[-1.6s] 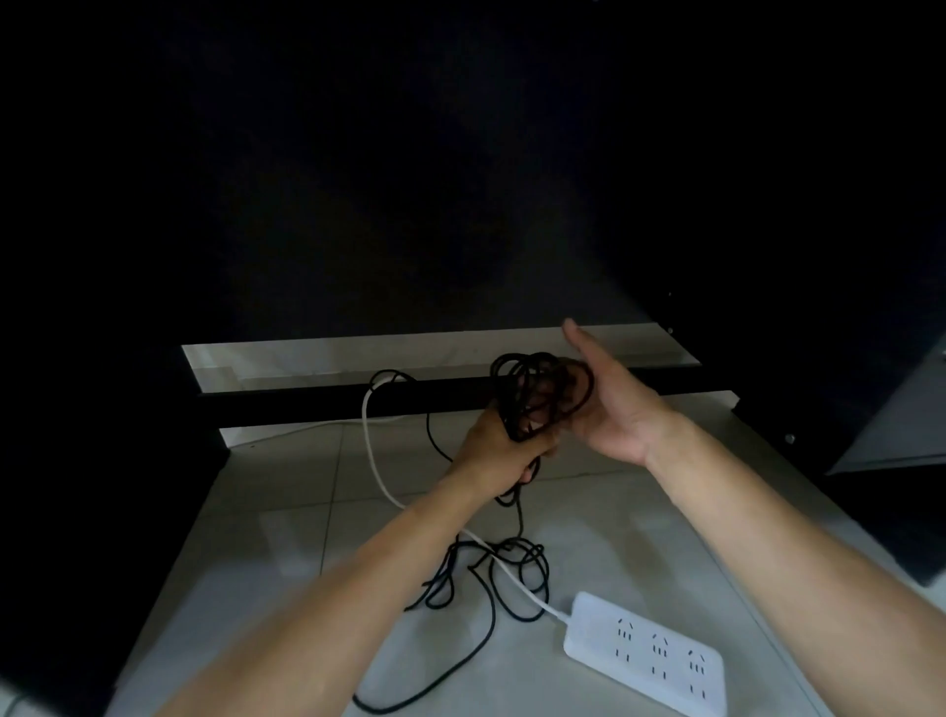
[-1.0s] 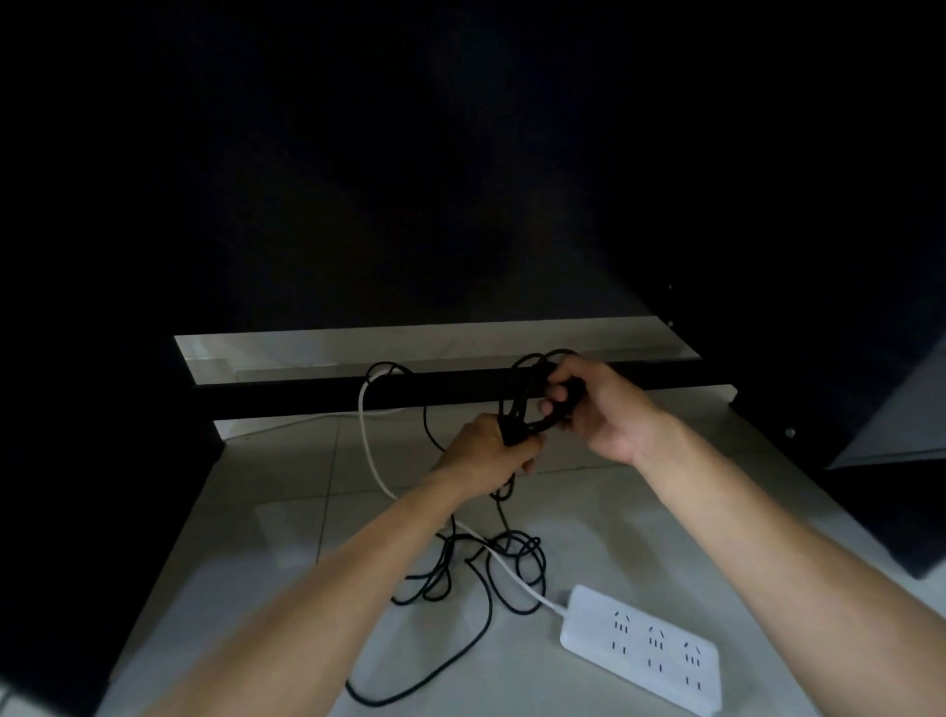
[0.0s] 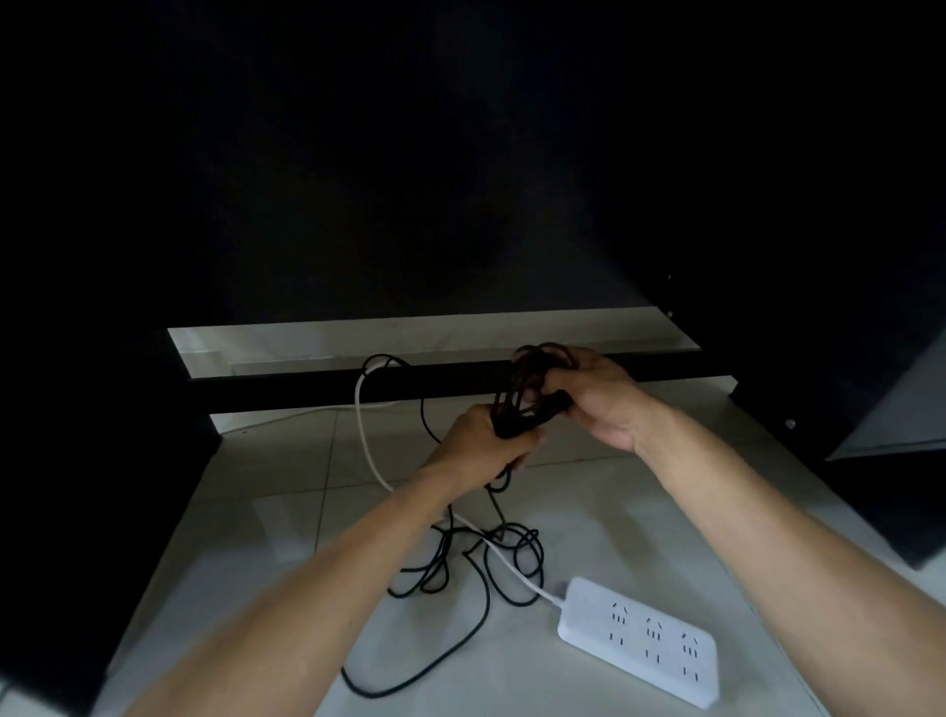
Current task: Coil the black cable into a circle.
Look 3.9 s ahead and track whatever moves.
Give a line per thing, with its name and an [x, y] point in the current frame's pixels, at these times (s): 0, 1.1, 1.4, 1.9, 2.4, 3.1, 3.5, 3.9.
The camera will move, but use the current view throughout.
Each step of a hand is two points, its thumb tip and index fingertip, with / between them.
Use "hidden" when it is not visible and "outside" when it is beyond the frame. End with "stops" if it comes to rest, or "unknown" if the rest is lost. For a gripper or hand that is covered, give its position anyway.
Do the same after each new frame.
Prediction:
black cable: [519, 411] [502, 402] [508, 400] [533, 410] [517, 420] [434, 384] [403, 380] [521, 388]
left hand: [541, 429]/[527, 456] [528, 416]/[516, 436] [536, 418]/[528, 426] [582, 421]/[525, 332] [544, 403]/[549, 423] [454, 369]/[447, 365] [424, 376]/[418, 367] [561, 392]/[531, 367]
right hand: [538, 389]/[513, 364] [529, 327]/[500, 351] [536, 346]/[555, 351] [535, 344]/[528, 356] [530, 340]/[524, 360] [516, 485]/[541, 496] [574, 360]/[575, 370] [558, 320]/[535, 322]

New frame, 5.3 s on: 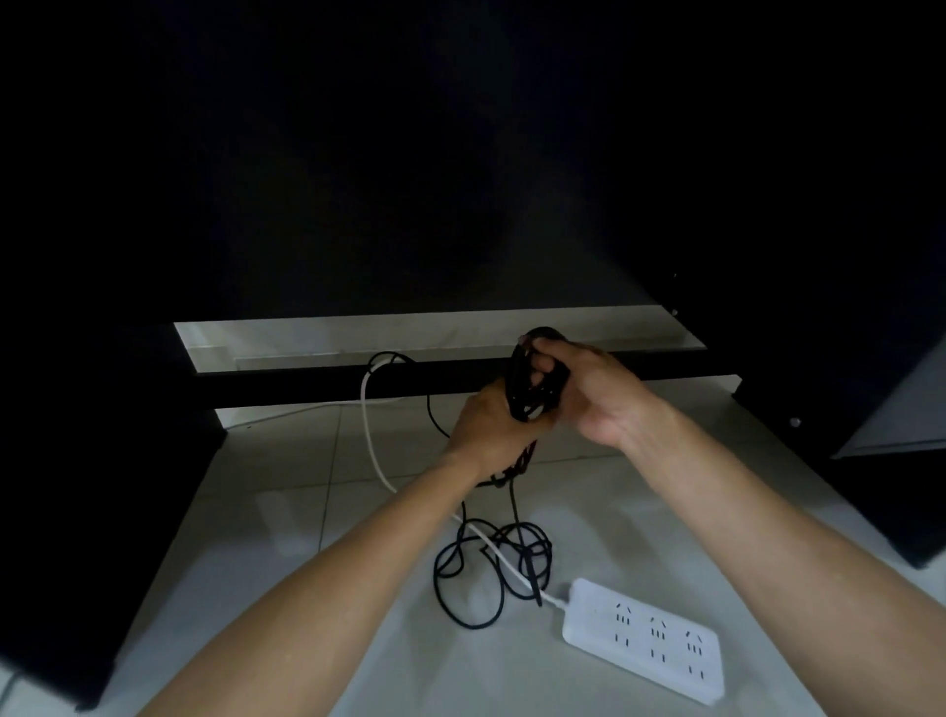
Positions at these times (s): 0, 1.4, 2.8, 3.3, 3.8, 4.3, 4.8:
black cable: [526, 399] [533, 405] [576, 390] [586, 429] [555, 418] [541, 415] [572, 475]
left hand: [558, 414]/[543, 385] [558, 417]/[546, 437] [541, 420]/[547, 482] [454, 371]/[453, 398] [489, 366]/[502, 381] [497, 363]/[510, 381] [500, 380]/[503, 406]
right hand: [532, 343]/[517, 349] [557, 314]/[542, 349] [548, 336]/[548, 359] [536, 402]/[535, 418] [516, 373]/[508, 389] [500, 389]/[497, 399] [506, 423]/[531, 442]

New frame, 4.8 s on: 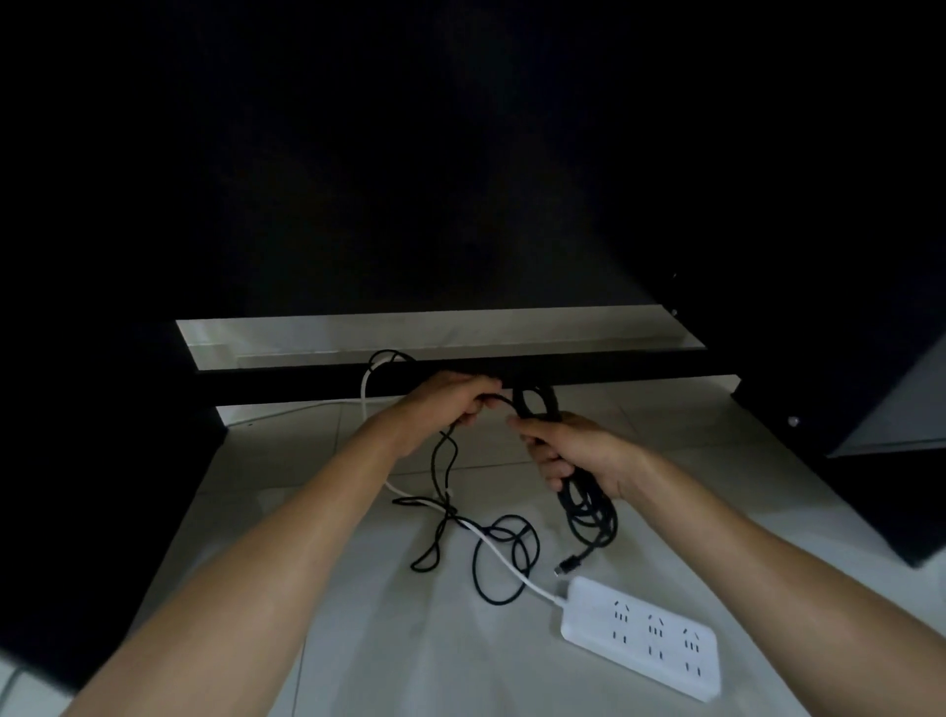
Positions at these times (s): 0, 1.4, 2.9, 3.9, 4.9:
black cable: [571, 473] [567, 402] [563, 414] [601, 432] [549, 449]
left hand: [500, 378]/[503, 404] [522, 409]/[511, 452] [484, 401]/[478, 438] [465, 323]/[469, 350] [535, 419]/[537, 436]
right hand: [505, 421]/[530, 440] [551, 346]/[560, 362] [522, 359]/[512, 376] [561, 375]/[565, 395] [516, 376]/[503, 401]

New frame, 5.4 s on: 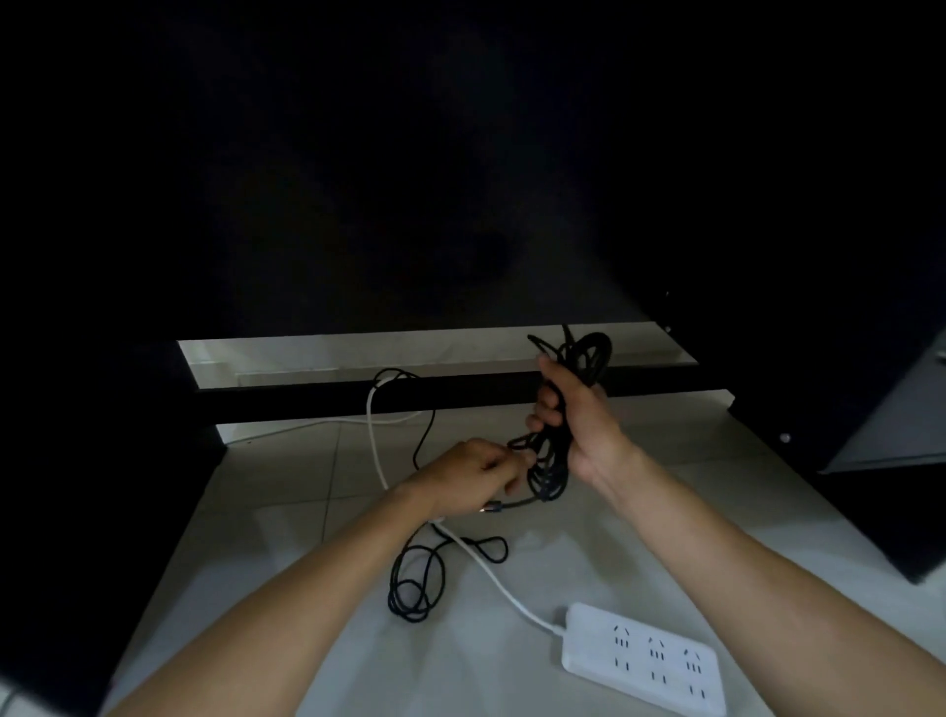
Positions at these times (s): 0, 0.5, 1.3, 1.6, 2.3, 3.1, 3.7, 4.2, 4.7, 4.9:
black cable: [560, 421] [598, 467] [519, 468] [502, 457] [523, 502] [494, 506] [503, 485] [560, 452] [561, 484] [538, 484]
left hand: [532, 452]/[506, 488] [444, 402]/[458, 415] [474, 426]/[482, 435] [465, 398]/[457, 423] [412, 421]/[430, 434] [483, 460]/[483, 487] [483, 478]/[461, 509] [432, 482]/[427, 500] [422, 405]/[418, 438] [456, 412]/[459, 426]
right hand: [535, 359]/[548, 381] [550, 425]/[560, 438] [468, 436]/[467, 439] [453, 432]/[459, 433] [480, 428]/[495, 458] [471, 447]/[462, 465] [490, 425]/[497, 439] [558, 398]/[568, 407] [528, 432]/[534, 448] [516, 432]/[517, 441]

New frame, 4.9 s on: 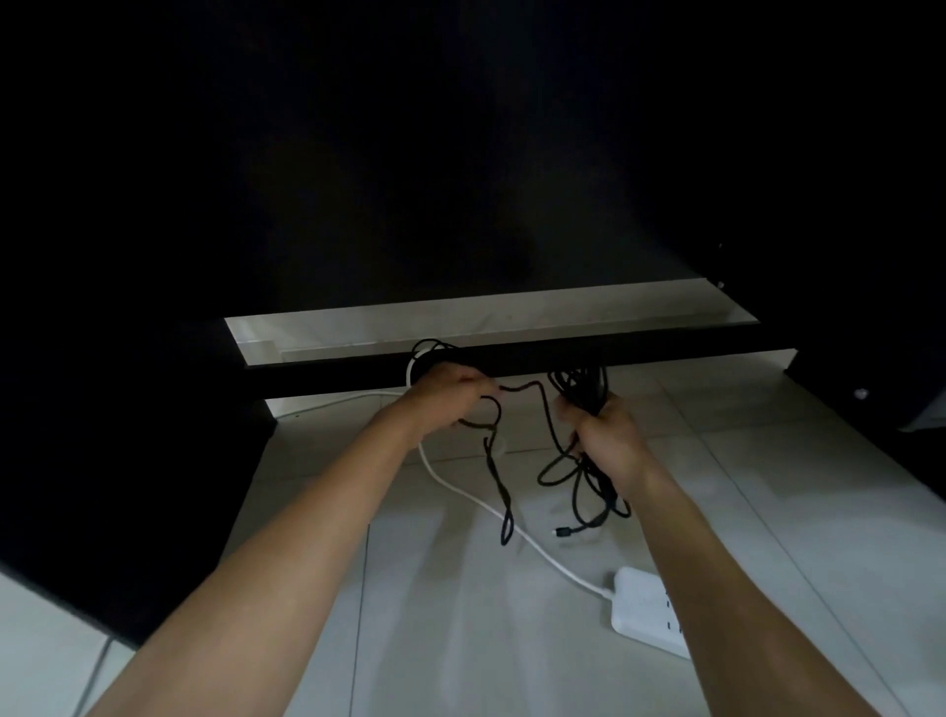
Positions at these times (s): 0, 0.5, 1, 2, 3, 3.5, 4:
black cable: [585, 448] [555, 452] [537, 465] [588, 447] [586, 448] [581, 435] [547, 452]
left hand: [499, 377]/[502, 391] [507, 405]/[504, 413] [484, 374]/[496, 385] [490, 408]/[505, 418] [516, 411]/[511, 419] [532, 419]/[546, 430] [501, 357]/[524, 363]
right hand: [561, 396]/[562, 404] [510, 414]/[515, 435] [507, 440]/[492, 442] [575, 411]/[574, 390] [578, 389]/[574, 392] [560, 372]/[550, 381] [511, 403]/[502, 409]

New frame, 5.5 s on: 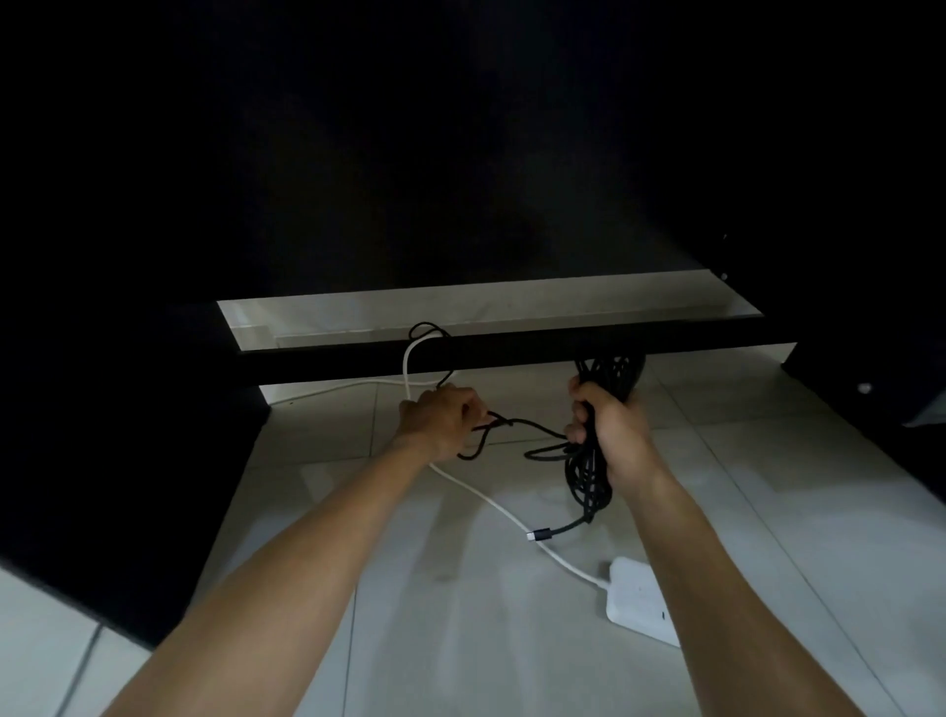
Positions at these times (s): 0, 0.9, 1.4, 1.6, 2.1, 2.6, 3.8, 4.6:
black cable: [591, 433] [608, 426] [595, 452] [596, 433] [611, 409] [595, 389] [592, 435] [583, 409]
left hand: [476, 401]/[480, 417] [521, 441]/[518, 407] [476, 352]/[482, 363] [445, 354]/[449, 362] [426, 366]/[439, 384] [515, 408]/[520, 338] [528, 396]/[539, 398] [512, 354]/[531, 384]
right hand: [574, 392]/[570, 393] [605, 384]/[608, 385] [572, 417]/[572, 419] [574, 425]/[575, 425] [601, 399]/[613, 375] [558, 375]/[565, 356] [561, 402]/[573, 400] [549, 372]/[553, 371]

